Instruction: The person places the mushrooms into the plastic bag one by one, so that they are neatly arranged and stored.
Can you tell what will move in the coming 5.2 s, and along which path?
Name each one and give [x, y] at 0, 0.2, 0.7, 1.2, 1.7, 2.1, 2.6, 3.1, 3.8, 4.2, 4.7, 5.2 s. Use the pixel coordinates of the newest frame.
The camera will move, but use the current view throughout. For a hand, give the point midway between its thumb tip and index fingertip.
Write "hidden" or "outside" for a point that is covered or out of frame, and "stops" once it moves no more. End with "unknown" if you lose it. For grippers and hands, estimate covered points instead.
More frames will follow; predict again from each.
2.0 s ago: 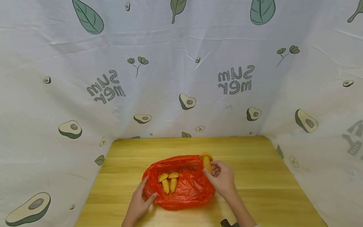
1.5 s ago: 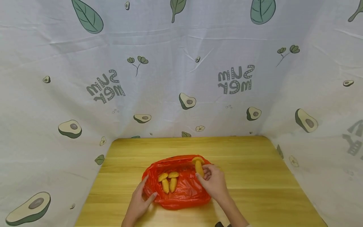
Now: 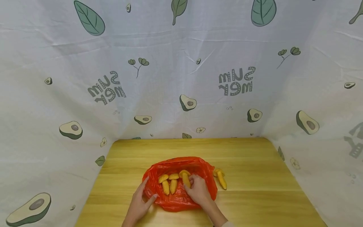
right hand: [192, 185] [192, 185] [192, 185] [190, 188] [191, 188] [193, 184] [203, 177] [213, 174] [229, 173] [232, 176] [232, 179] [228, 182]

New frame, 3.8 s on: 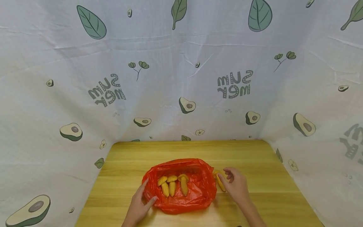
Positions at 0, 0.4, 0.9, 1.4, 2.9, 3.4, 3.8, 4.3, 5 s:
yellow mushroom: [220, 180] [220, 180] [220, 180] [220, 180] [223, 168] [223, 163] [221, 159] [214, 156] [202, 158]
right hand: [228, 175] [231, 177] [231, 181] [227, 184] [230, 173] [230, 168] [228, 164] [220, 161] [207, 163]

